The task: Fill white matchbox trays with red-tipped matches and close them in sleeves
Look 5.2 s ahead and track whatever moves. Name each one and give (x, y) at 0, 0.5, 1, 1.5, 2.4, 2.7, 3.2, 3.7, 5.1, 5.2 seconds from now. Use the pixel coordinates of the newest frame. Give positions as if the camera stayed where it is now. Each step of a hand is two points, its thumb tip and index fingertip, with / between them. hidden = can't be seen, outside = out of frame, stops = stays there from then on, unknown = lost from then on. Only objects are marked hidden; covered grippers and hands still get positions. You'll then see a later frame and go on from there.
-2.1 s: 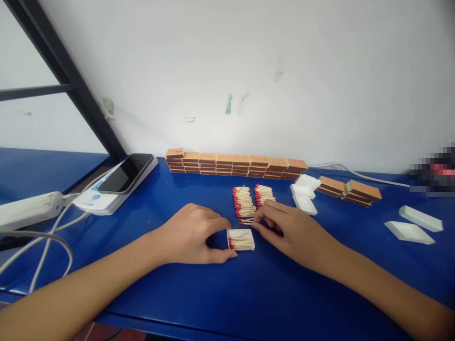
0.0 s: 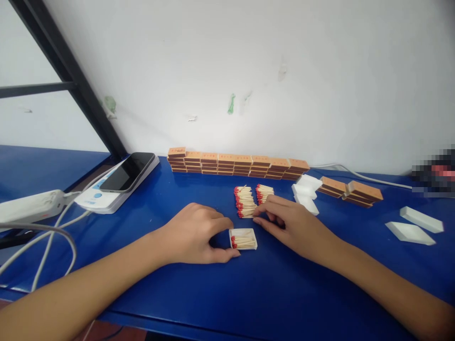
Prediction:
red-tipped match: hidden hidden (247, 217) (248, 222) (243, 254) (243, 254) (243, 254) (243, 254) (242, 246) hidden
red-tipped match: hidden hidden hidden hidden (249, 223) (242, 235) hidden hidden hidden hidden
right hand: (259, 216)/(256, 218) (260, 221)/(261, 227) (260, 218)/(256, 219) (259, 221)/(261, 226) (258, 221)/(262, 225) (254, 233)/(255, 237) (260, 220)/(257, 221) (259, 218)/(258, 222) (254, 238)/(253, 245) (252, 241)/(252, 246)

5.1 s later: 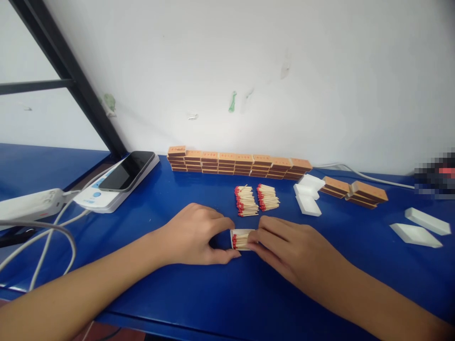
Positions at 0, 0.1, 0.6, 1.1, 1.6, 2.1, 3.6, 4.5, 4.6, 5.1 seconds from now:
right hand: (255, 239)/(254, 246) (253, 242)/(253, 248) (254, 245)/(246, 246) (256, 244)/(246, 248) (262, 216)/(257, 218) (262, 224)/(264, 229) (262, 214)/(253, 212) (261, 220)/(259, 222) (262, 221)/(262, 222) (264, 216)/(267, 222)

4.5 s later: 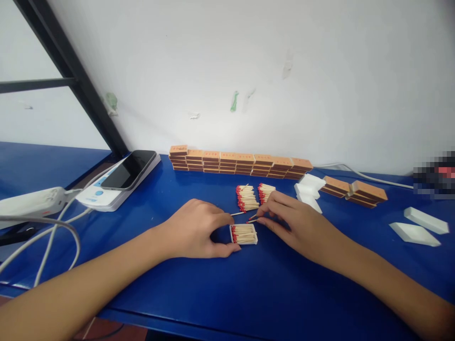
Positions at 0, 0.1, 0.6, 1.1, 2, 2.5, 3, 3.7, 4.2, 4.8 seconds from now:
red-tipped match: hidden hidden hidden hidden (253, 216) (256, 220) (259, 222) (257, 226) (256, 223) (258, 230)
left hand: (238, 248)/(231, 231) (239, 252)/(233, 233) (239, 252)/(233, 233) (243, 260)/(233, 232) (230, 217)/(228, 216) (230, 216)/(230, 213) (230, 217)/(231, 213) (229, 216)/(230, 211) (227, 216)/(229, 211) (237, 226)/(231, 214)
right hand: (261, 218)/(259, 220) (263, 220)/(263, 221) (264, 214)/(268, 221) (260, 212)/(255, 211) (262, 213)/(264, 216) (264, 217)/(268, 223) (270, 215)/(273, 221) (266, 222)/(269, 227) stops

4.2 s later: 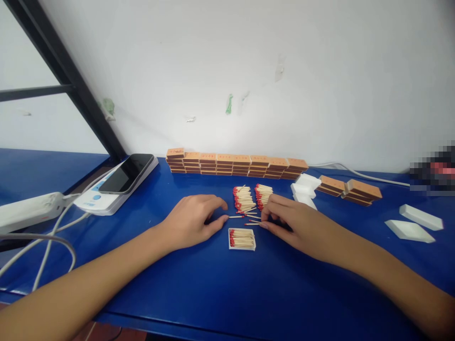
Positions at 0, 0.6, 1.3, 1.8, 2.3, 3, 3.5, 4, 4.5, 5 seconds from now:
white matchbox tray: (242, 239) (242, 239) (242, 238) (243, 236) (243, 238) (245, 244) (242, 240) (244, 251) (240, 243) (240, 241)
red-tipped match: (237, 217) (237, 217) (237, 217) (237, 217) (237, 217) (237, 217) (237, 217) (244, 223) (246, 222) hidden
left hand: (225, 217)/(226, 212) (234, 227)/(229, 216) (235, 251)/(231, 232) (238, 250)/(232, 231) (238, 252)/(231, 232) (238, 258)/(233, 239) (236, 254)/(230, 235) (236, 265)/(231, 245) (233, 256)/(230, 237) (232, 252)/(229, 235)
right hand: (264, 221)/(267, 225) (266, 223)/(268, 226) (266, 222)/(270, 228) (259, 218)/(260, 222) (258, 214)/(258, 218) (248, 215)/(251, 217) (249, 224)/(250, 230) (245, 221)/(258, 232) (253, 217)/(255, 224) (253, 211)/(251, 214)

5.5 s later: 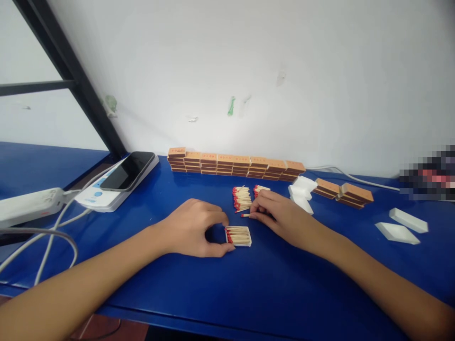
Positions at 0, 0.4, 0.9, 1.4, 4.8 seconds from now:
white matchbox tray: (238, 236) (239, 233) (240, 235) (243, 239) (250, 242)
red-tipped match: (246, 215) (239, 231) hidden hidden hidden
left hand: (232, 248)/(229, 232) (235, 245)/(229, 228) (235, 247)/(232, 229) (238, 248)/(236, 222) (256, 263)/(244, 229)
right hand: (253, 212)/(254, 217) (244, 231)/(246, 234) (250, 227)/(231, 231) (248, 230)/(235, 232) unknown

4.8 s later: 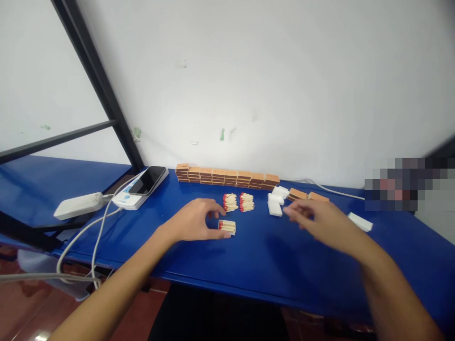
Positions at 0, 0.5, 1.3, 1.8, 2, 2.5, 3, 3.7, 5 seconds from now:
white matchbox tray: (227, 227) (227, 226) (231, 204) (232, 205) (231, 206) (232, 202) (235, 210) hidden hidden
orange matchbox sleeve: (318, 197) (295, 199) (251, 203) (248, 202) (247, 203) (248, 200) (237, 207) (200, 163) (195, 165)
left hand: (228, 238)/(225, 220) (216, 235)/(219, 222) (225, 212)/(223, 203) (225, 213)/(224, 204) (227, 214)/(225, 205) (228, 211)/(229, 201) (236, 220)/(234, 206) (195, 164)/(195, 159) (197, 164)/(195, 154)

